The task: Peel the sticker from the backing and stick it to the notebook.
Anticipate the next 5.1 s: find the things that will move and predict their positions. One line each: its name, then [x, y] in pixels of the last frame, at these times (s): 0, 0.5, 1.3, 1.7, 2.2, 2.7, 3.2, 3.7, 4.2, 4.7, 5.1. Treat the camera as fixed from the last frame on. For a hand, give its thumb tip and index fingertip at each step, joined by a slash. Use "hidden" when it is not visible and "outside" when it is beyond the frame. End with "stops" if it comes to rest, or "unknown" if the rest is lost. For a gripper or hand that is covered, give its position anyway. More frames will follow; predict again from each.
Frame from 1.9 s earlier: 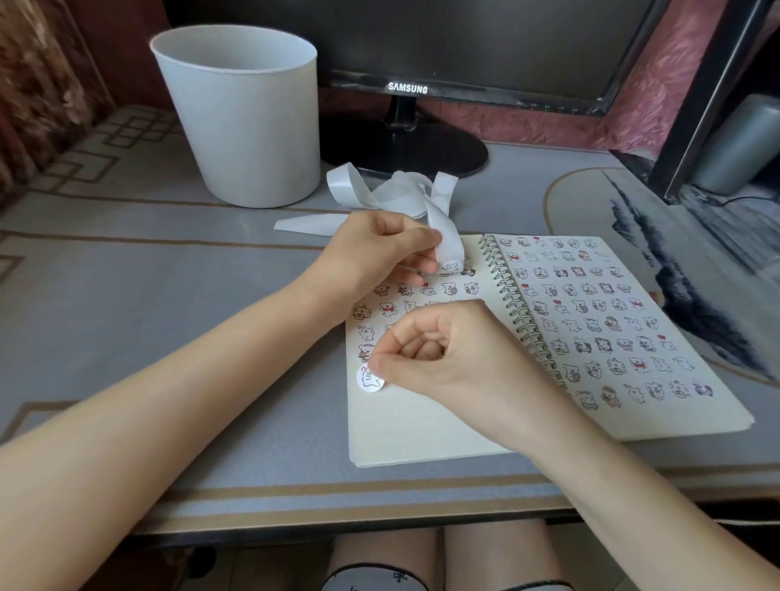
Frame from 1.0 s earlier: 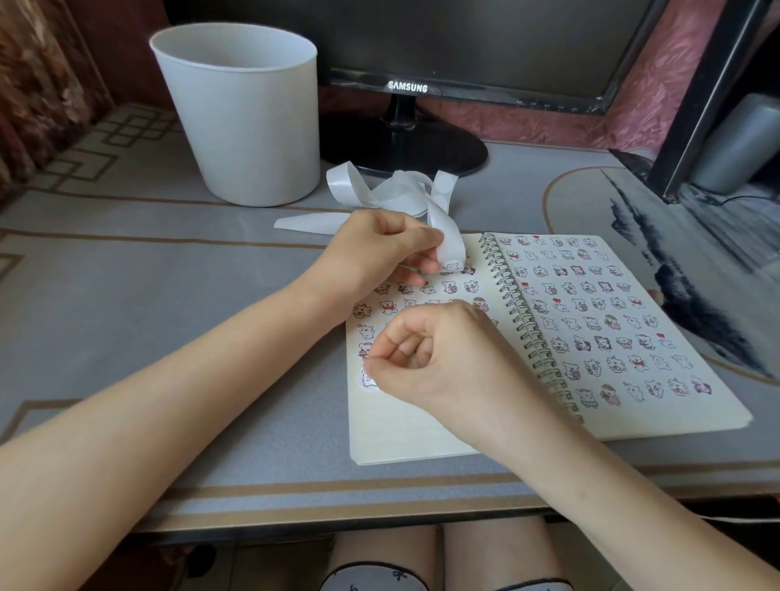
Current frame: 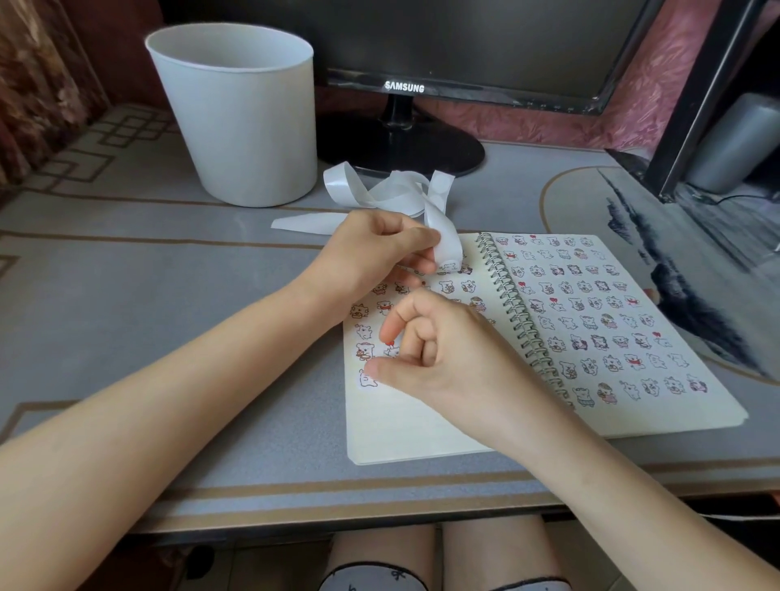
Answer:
round white cartoon sticker: [450, 266] [450, 259] [455, 251] [453, 253] [403, 360] [396, 372] stops
round white cartoon sticker: hidden hidden hidden hidden [450, 272] [451, 272] [452, 273] [452, 273] [452, 272] [451, 271] [450, 256]
left hand: [437, 235]/[434, 251] [436, 228]/[437, 242] [453, 234]/[454, 247] [447, 231]/[448, 250] [440, 235]/[437, 255] [441, 235]/[437, 256] [441, 235]/[435, 257] [441, 236]/[437, 258] [440, 236]/[436, 257] [440, 234]/[435, 255] [435, 216]/[433, 239]
right hand: [362, 361]/[385, 343] [461, 234]/[468, 225] [458, 248]/[459, 237] [459, 247]/[465, 246] [398, 355]/[406, 350] [389, 364]/[399, 364] [390, 365]/[401, 367] [388, 367]/[402, 368] [400, 347]/[414, 327] [400, 344]/[412, 332] [459, 249]/[467, 235]

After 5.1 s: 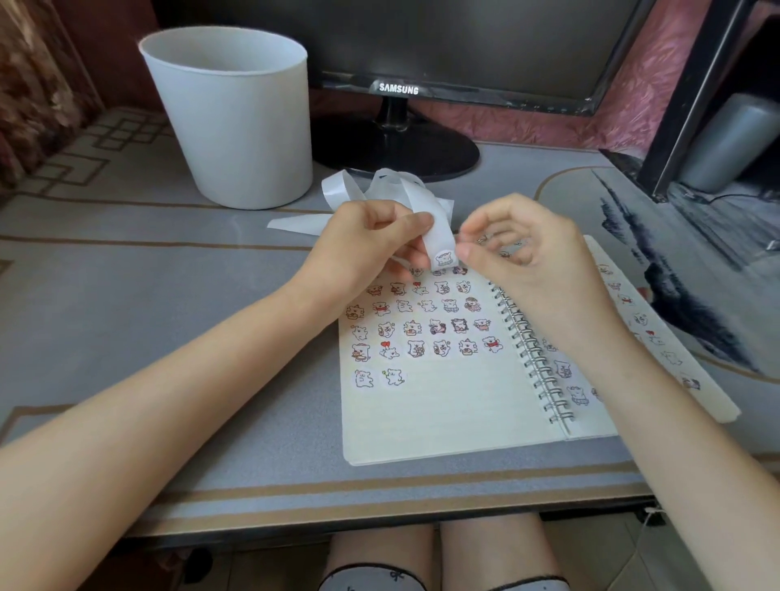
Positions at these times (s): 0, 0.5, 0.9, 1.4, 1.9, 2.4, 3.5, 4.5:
round white cartoon sticker: [445, 257] [453, 247] [452, 254] [450, 260] [425, 369] stops
left hand: [429, 217]/[428, 240] [446, 226]/[448, 242] [448, 236]/[452, 245] [436, 236]/[436, 250] [440, 239]/[435, 258] [438, 239]/[433, 258] [438, 239]/[434, 259] [433, 222]/[433, 240]
right hand: [453, 249]/[461, 236] [459, 246]/[459, 232] [456, 249]/[460, 243] [451, 258]/[458, 259] [411, 358]/[420, 355] [409, 358]/[420, 362] [421, 351]/[435, 334] [451, 257]/[463, 243]

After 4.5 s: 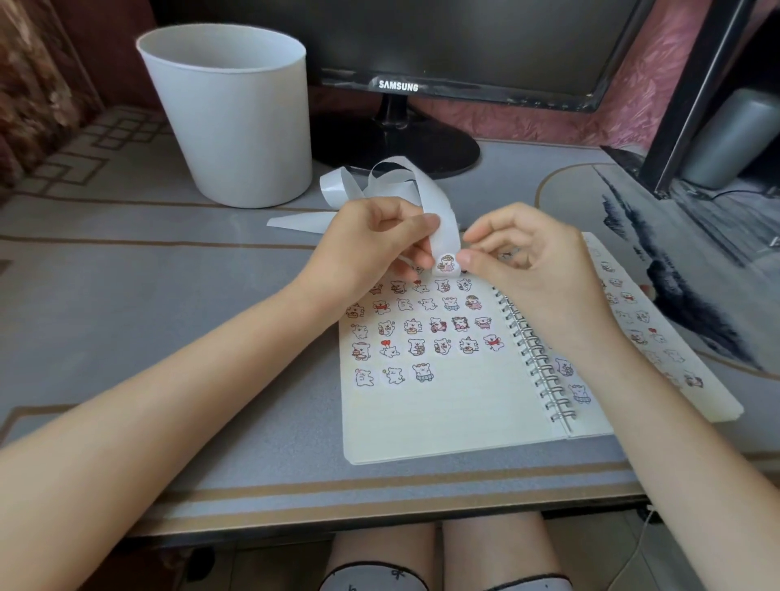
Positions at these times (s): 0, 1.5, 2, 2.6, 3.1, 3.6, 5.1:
round pink cartoon sticker: [447, 263] [459, 252] [456, 256] [453, 365] [452, 370] stops
left hand: [433, 220]/[434, 238] [453, 240]/[458, 245] [446, 238]/[447, 249] [437, 243]/[437, 255] [436, 243]/[436, 256] [439, 244]/[437, 256] [441, 237]/[439, 252]
right hand: [451, 255]/[463, 241] [469, 246]/[471, 242] [465, 250]/[469, 248] [442, 351]/[451, 352] [439, 354]/[450, 361] [435, 357]/[449, 361] [451, 325]/[460, 325]

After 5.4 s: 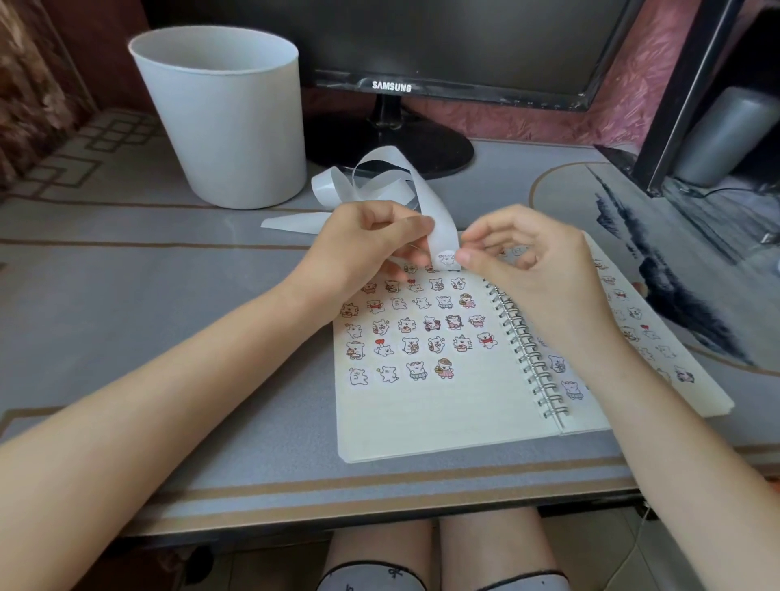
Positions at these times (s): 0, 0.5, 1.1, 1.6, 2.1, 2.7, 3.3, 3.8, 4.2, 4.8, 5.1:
round white cartoon sticker: [446, 260] [455, 253] [453, 264] [459, 296] [470, 348] [471, 363] stops
left hand: [430, 223]/[431, 236] [453, 241]/[452, 253] [452, 245]/[454, 255] [437, 243]/[437, 255] stops
right hand: [455, 255]/[461, 242] [465, 249]/[462, 238] [458, 258]/[464, 256] [461, 292]/[466, 291] [469, 349]/[473, 346] [462, 359]/[469, 355] [463, 363]/[470, 360] [461, 359]/[469, 358] [459, 358]/[472, 354] [453, 347]/[470, 334] [455, 359]/[470, 337]

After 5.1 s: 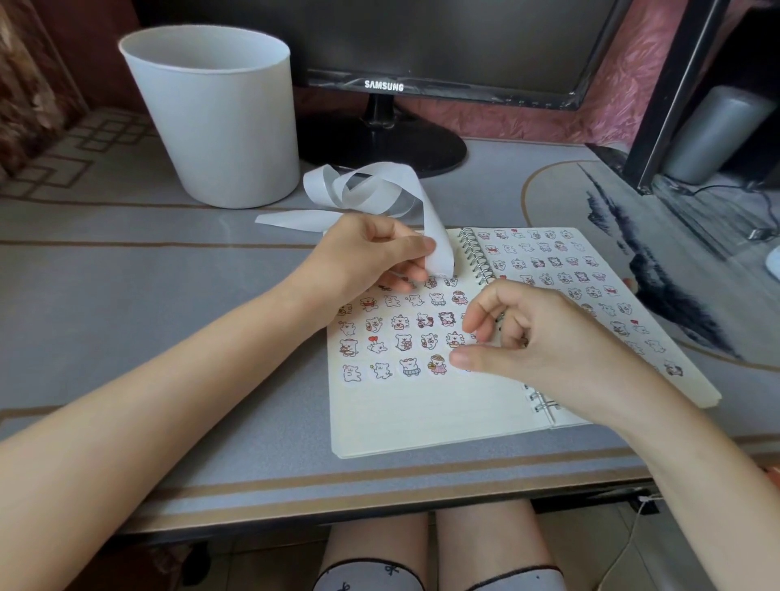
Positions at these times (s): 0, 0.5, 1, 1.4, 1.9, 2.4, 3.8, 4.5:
round white cartoon sticker: hidden hidden [441, 254] [453, 243] [452, 250] [452, 254] [490, 359] [488, 359]
round white cartoon sticker: hidden hidden hidden [450, 268] [453, 274] [454, 276] [441, 283] [441, 283]
left hand: [433, 243]/[431, 255] [433, 240]/[431, 254] [429, 211]/[429, 237] [442, 234]/[446, 248] [446, 239]/[451, 247] [446, 237]/[449, 253] [429, 244]/[429, 259] [430, 245]/[431, 260]
right hand: [447, 355]/[462, 333] [452, 344]/[460, 330] [444, 257]/[457, 242] [457, 248]/[459, 233] [456, 243]/[457, 236] [455, 250]/[456, 246] [477, 347]/[491, 349] [476, 348]/[495, 352]

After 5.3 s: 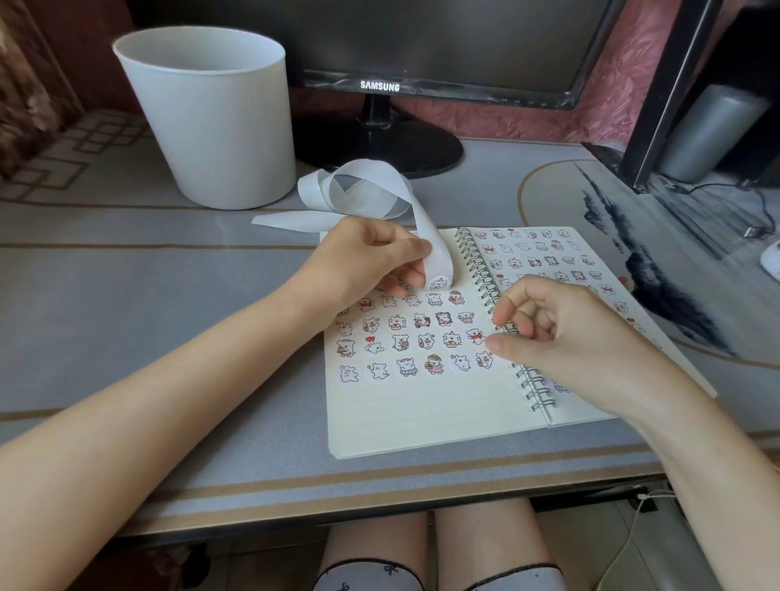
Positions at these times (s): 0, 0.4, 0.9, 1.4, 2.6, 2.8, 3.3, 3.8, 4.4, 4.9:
round white cartoon sticker: [438, 283] [444, 271] [437, 257] [437, 246] [441, 246] [398, 298] [346, 402] stops
left hand: [425, 245]/[427, 261] [429, 231]/[427, 254] [419, 218]/[422, 239] [427, 221]/[431, 239] [425, 229]/[426, 244] [424, 237]/[419, 256] [423, 239]/[423, 254] stops
right hand: [479, 342]/[489, 327] [463, 255]/[465, 250] [442, 248]/[451, 234] [443, 244]/[445, 230] [438, 242]/[446, 241] [397, 295]/[406, 292] [342, 393]/[342, 394] [342, 390]/[347, 394] [340, 389]/[348, 391] [338, 390]/[350, 386]

